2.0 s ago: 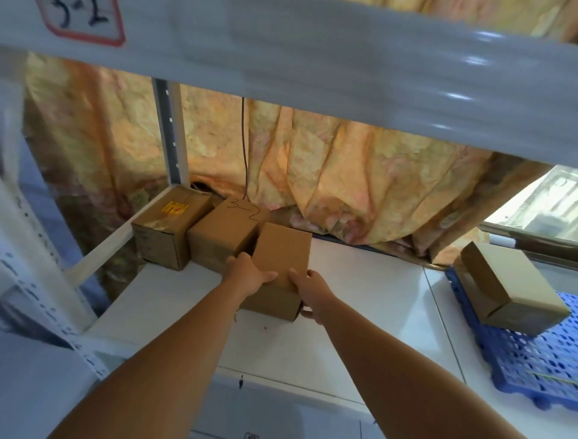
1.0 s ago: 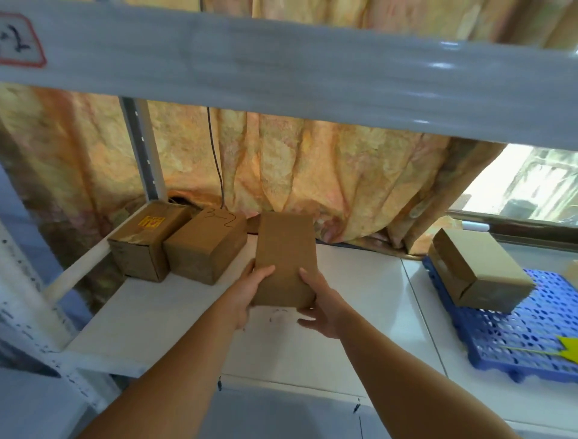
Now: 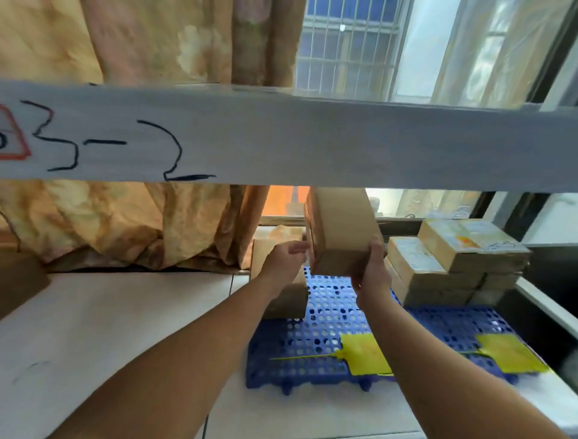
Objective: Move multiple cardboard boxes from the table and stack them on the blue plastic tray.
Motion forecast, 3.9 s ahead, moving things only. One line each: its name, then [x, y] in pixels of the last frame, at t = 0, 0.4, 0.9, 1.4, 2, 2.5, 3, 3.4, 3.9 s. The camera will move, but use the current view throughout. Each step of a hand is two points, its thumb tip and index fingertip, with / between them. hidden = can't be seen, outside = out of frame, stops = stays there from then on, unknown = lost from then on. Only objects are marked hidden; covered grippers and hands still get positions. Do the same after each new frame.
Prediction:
plain cardboard box: [341, 231] [340, 268] [330, 274] [329, 274] [332, 268] [339, 269] stops
left hand: [303, 255]/[310, 244] [295, 272]/[295, 271] [304, 279]/[293, 273] [309, 310]/[316, 270] [302, 305]/[295, 263] [222, 291]/[218, 270] outside outside outside
right hand: [373, 234]/[365, 249] [367, 259]/[364, 279] [349, 265]/[352, 285] [347, 270]/[350, 272] [327, 271]/[321, 268] [217, 279]/[210, 275] [13, 342]/[8, 340] outside outside

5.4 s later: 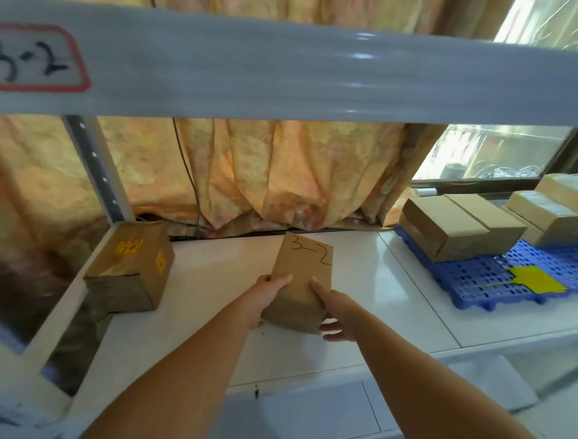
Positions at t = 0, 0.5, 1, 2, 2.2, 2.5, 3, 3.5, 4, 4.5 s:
cardboard box marked 3-2: [300, 281] [334, 274] [372, 246] [457, 194] [451, 202] [446, 203] [444, 203] [448, 201] [450, 201] [453, 198]
left hand: [290, 273]/[276, 281] [344, 268]/[331, 278] [383, 249]/[366, 253] [482, 188]/[459, 190] [487, 190]/[463, 194] [497, 191]/[448, 200] [475, 197]/[441, 205] [473, 196]/[440, 205] [472, 194]/[440, 204] [443, 207]/[431, 218]
right hand: [311, 279]/[315, 300] [368, 277]/[362, 283] [415, 255]/[407, 249] [524, 179]/[489, 192] [510, 187]/[482, 196] [500, 192]/[481, 197] [495, 195]/[481, 203] [498, 194]/[483, 197] [497, 192]/[481, 196] [511, 216]/[504, 207]

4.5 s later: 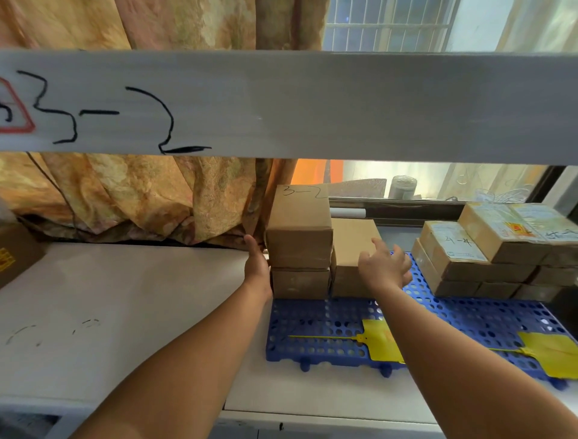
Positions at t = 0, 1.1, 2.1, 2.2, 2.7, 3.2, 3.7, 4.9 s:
plain cardboard box: [355, 255] [356, 255] [363, 270] stops
cardboard box with 4-4 label and yellow print: [16, 253] [16, 253] [16, 253] [16, 253] [16, 253] [16, 253] [45, 256] [91, 271]
left hand: [249, 233]/[267, 245] [270, 253]/[283, 261] [50, 351]/[73, 345] [17, 365]/[42, 362] outside outside outside outside
right hand: [370, 253]/[375, 240] [366, 256]/[365, 253] [144, 345]/[143, 326] [108, 354]/[110, 336] [22, 344]/[31, 331] outside outside outside

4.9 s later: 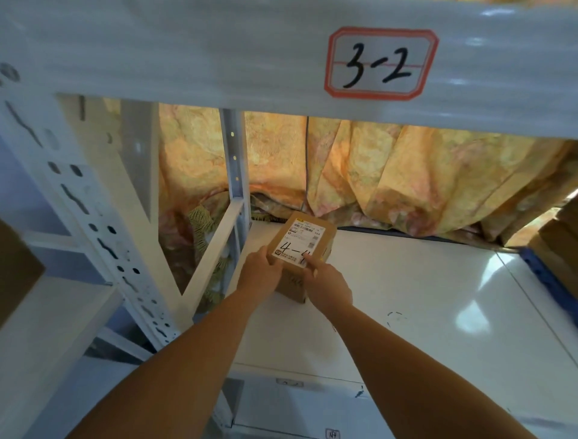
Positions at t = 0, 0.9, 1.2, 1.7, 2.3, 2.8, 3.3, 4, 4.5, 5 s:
cardboard box with 4-4 label and yellow print: [301, 253] [335, 267] [353, 275] [421, 289] outside outside outside outside outside outside
left hand: [278, 258]/[274, 253] [323, 285]/[303, 282] [349, 292]/[329, 286] [442, 326]/[406, 308] outside outside outside outside outside outside
right hand: [308, 264]/[305, 251] [349, 290]/[347, 283] [376, 314]/[371, 310] [483, 336]/[459, 326] outside outside outside outside outside outside

